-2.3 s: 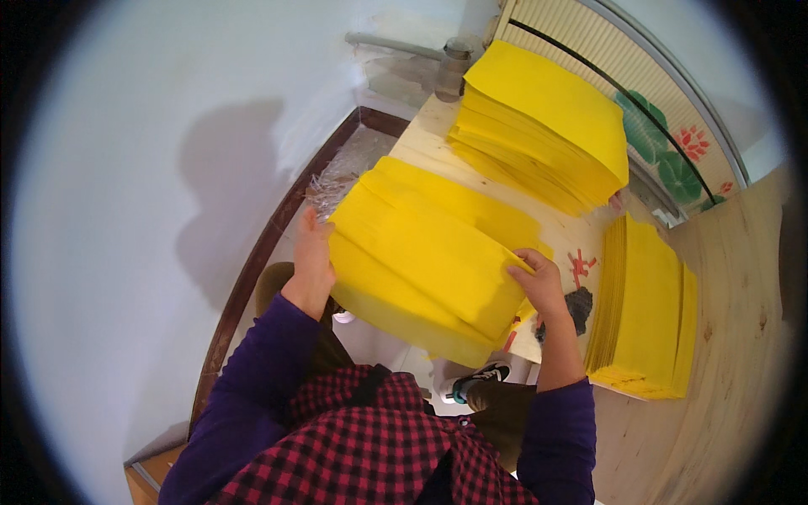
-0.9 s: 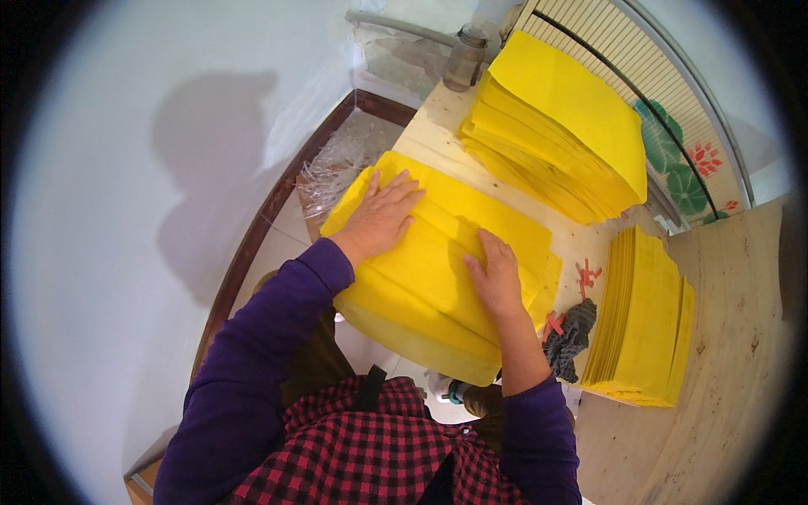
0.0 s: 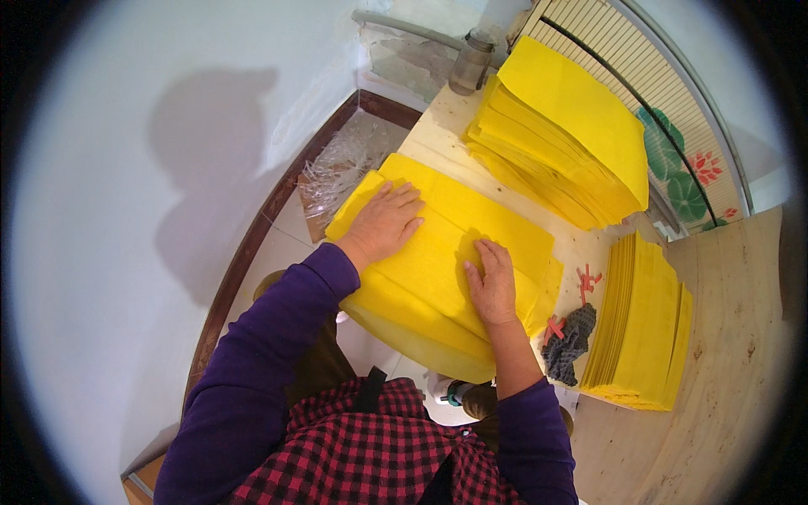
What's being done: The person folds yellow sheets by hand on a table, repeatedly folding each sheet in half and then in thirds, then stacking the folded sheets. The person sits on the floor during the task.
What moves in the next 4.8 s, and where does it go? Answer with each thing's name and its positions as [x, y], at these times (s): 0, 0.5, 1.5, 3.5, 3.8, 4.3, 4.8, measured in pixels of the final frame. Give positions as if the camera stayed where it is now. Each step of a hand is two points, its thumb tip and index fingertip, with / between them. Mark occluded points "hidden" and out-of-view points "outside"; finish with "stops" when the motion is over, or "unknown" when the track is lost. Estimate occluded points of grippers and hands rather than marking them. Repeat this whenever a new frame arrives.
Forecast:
folded yellow sheet: [434, 261] [433, 261] [428, 258] [431, 255] [434, 254] [473, 254] [567, 326]
left hand: [416, 220]/[419, 202] [413, 225]/[414, 206] [443, 231]/[432, 196] [353, 195]/[337, 165] [378, 271]/[386, 269] [367, 258]/[426, 258] [544, 277]/[553, 269]
right hand: [467, 265]/[479, 243] [454, 274]/[478, 239] [447, 271]/[475, 237] [497, 267]/[509, 261] [501, 260]/[510, 252] [538, 284]/[551, 272] [601, 386]/[605, 379]

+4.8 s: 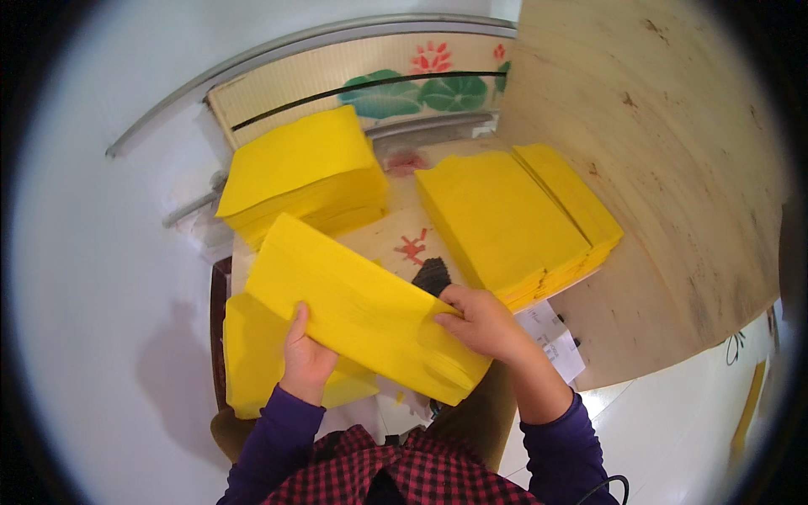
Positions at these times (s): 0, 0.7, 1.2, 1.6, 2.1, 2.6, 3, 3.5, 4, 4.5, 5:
folded yellow sheet: [366, 307] [527, 201] [525, 215] [523, 214] [519, 201] stops
flat yellow sheet: [255, 353] [255, 353] [255, 353] [255, 353] [255, 353] [255, 353] [265, 357] [254, 357] [247, 354] [255, 340] [288, 334]
dark grey cloth: [432, 275] [432, 275] [432, 275] [432, 275] [432, 275] [432, 275] [432, 275] [432, 275] [432, 275] [432, 275] [425, 295]
left hand: [299, 301]/[319, 285] [491, 155]/[497, 153] [487, 168]/[487, 166] [493, 170]/[492, 167] [436, 175]/[432, 159] [226, 378]/[218, 363] [226, 378]/[220, 368] [236, 359]/[238, 360] [234, 346]/[235, 348] [235, 330]/[236, 332] [233, 330]/[235, 330]
right hand: [439, 318]/[447, 308] [568, 214]/[572, 215] [559, 214]/[565, 213] [561, 220]/[566, 214] [555, 245]/[558, 229] [395, 384]/[400, 378] [381, 382]/[386, 389] [391, 372]/[394, 379] [389, 370]/[394, 377] [388, 359]/[393, 367] [420, 333]/[426, 319]

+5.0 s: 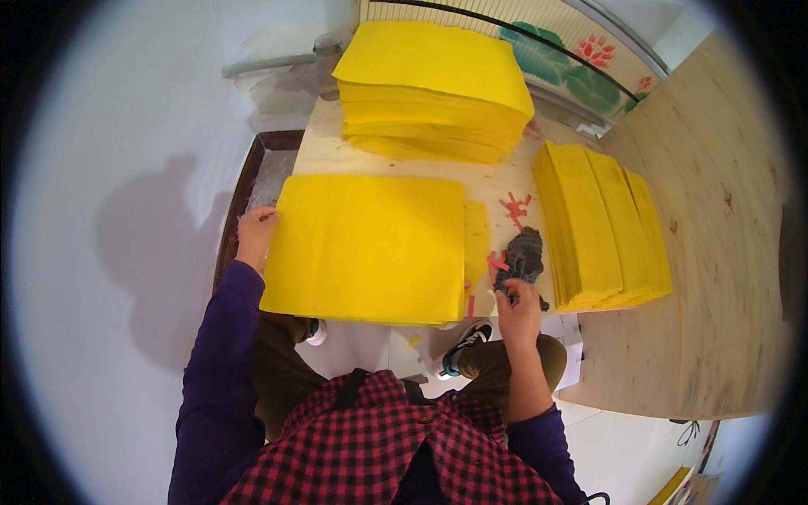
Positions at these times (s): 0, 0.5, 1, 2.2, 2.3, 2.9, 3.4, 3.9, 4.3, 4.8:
left hand: [276, 214]/[276, 214] [267, 218]/[266, 209] [276, 214]/[277, 207] [295, 236]/[303, 223] [291, 250]/[300, 237] [297, 239]/[304, 227] [301, 235]/[309, 224] [303, 236]/[311, 225] [305, 239]/[313, 229] [268, 267]/[261, 267]
right hand: [497, 295]/[507, 284] [523, 259]/[533, 246] [522, 298]/[535, 280] [445, 241]/[444, 231] [441, 255]/[438, 247] [436, 248]/[436, 236] [439, 229]/[439, 217] [435, 224]/[435, 218] [436, 228]/[436, 214] [442, 254]/[443, 236]

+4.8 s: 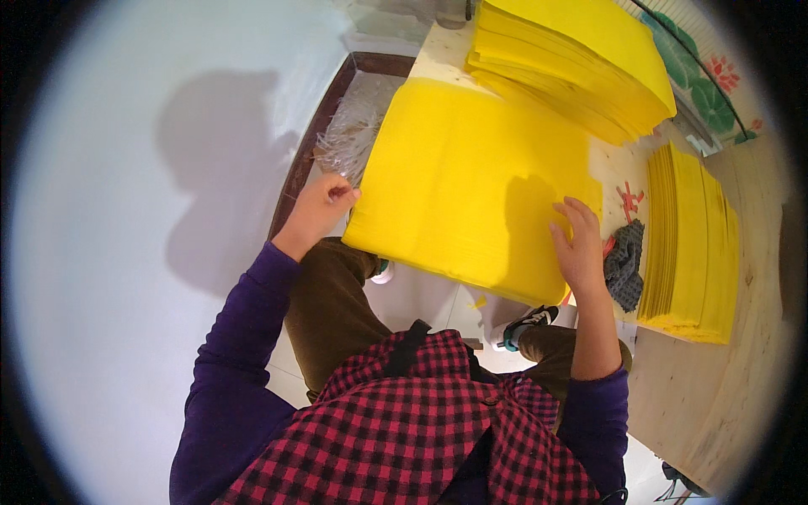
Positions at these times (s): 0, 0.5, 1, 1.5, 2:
left hand: [355, 194]/[346, 192] [360, 203]/[349, 205] [354, 208]/[346, 207] [347, 192]/[341, 186] [391, 187]/[396, 178]
right hand: [555, 227]/[560, 207] [559, 259]/[565, 238] [559, 270]/[565, 251] [600, 262]/[600, 249] [579, 234]/[578, 222]

